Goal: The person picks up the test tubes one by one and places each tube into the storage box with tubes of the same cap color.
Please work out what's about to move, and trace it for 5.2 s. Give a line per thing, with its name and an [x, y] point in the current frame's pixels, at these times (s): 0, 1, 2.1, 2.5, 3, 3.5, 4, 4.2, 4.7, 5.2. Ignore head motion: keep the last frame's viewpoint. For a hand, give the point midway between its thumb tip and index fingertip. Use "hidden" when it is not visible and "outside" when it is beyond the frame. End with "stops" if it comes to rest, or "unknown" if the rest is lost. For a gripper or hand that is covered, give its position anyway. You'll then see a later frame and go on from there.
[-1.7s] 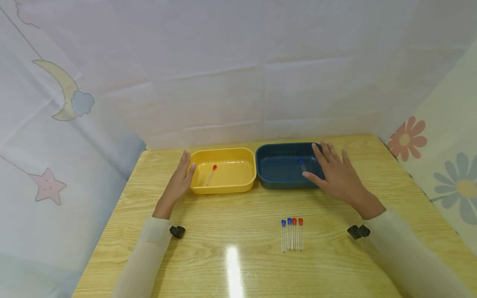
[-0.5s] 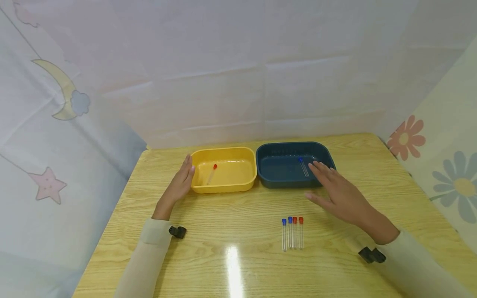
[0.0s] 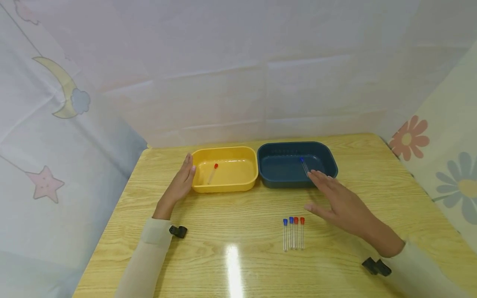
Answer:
red-capped test tube: [303, 233] [303, 233] [303, 233] [303, 233] [303, 233] [303, 233] [303, 232] [303, 232] [303, 230] [303, 222]
right hand: [313, 192] [312, 209] [311, 228] [309, 231] [308, 232] [308, 233] [307, 234] [307, 234] [307, 231] [309, 223]

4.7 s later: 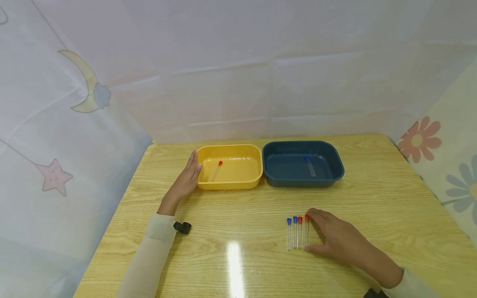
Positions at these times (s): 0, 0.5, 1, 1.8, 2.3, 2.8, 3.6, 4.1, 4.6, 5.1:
red-capped test tube: [307, 230] [308, 222] [305, 214] [295, 200] [291, 198] [287, 193] [278, 186] [272, 183] [269, 180] [263, 177]
right hand: [311, 231] [313, 223] [311, 214] [300, 200] [295, 197] [292, 193] [282, 186] [277, 183] [274, 180] [268, 178]

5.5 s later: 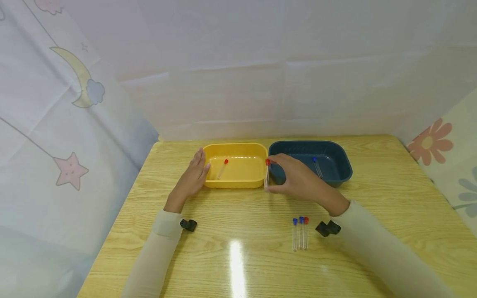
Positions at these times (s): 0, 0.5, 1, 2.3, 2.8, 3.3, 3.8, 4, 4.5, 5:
red-capped test tube: [267, 175] [261, 174] [258, 172] [247, 166] [243, 164] [243, 162] [241, 160] [240, 159] [238, 161] [235, 162]
right hand: [271, 175] [265, 175] [261, 173] [251, 167] [247, 166] [246, 162] [244, 160] [244, 160] [240, 162] [238, 162]

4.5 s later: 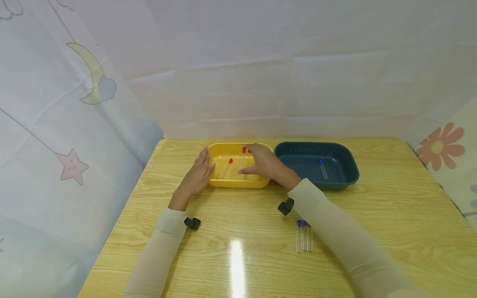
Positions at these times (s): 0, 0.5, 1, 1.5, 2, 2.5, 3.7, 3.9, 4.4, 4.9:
red-capped test tube: [242, 160] [239, 162] [238, 163] [238, 166] stops
right hand: [244, 161] [242, 162] [242, 164] [240, 169] [241, 169] [240, 170] stops

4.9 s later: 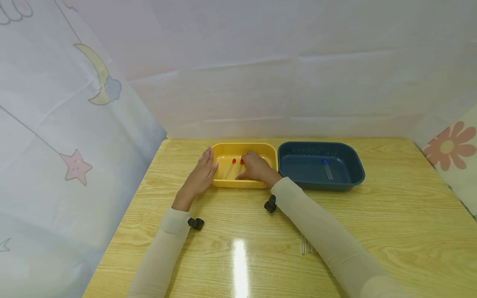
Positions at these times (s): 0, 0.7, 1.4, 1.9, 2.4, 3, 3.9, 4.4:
right hand: [244, 173] [244, 173] [244, 166] [247, 166] [247, 169] [249, 172] [259, 179] [262, 184]

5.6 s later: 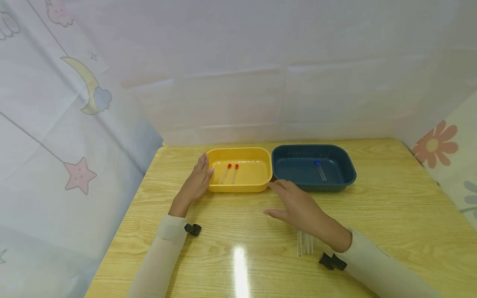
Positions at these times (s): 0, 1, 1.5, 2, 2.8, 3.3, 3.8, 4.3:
right hand: [271, 199] [286, 211] [294, 219] [299, 226] [308, 232] [314, 234] [316, 240] [315, 240]

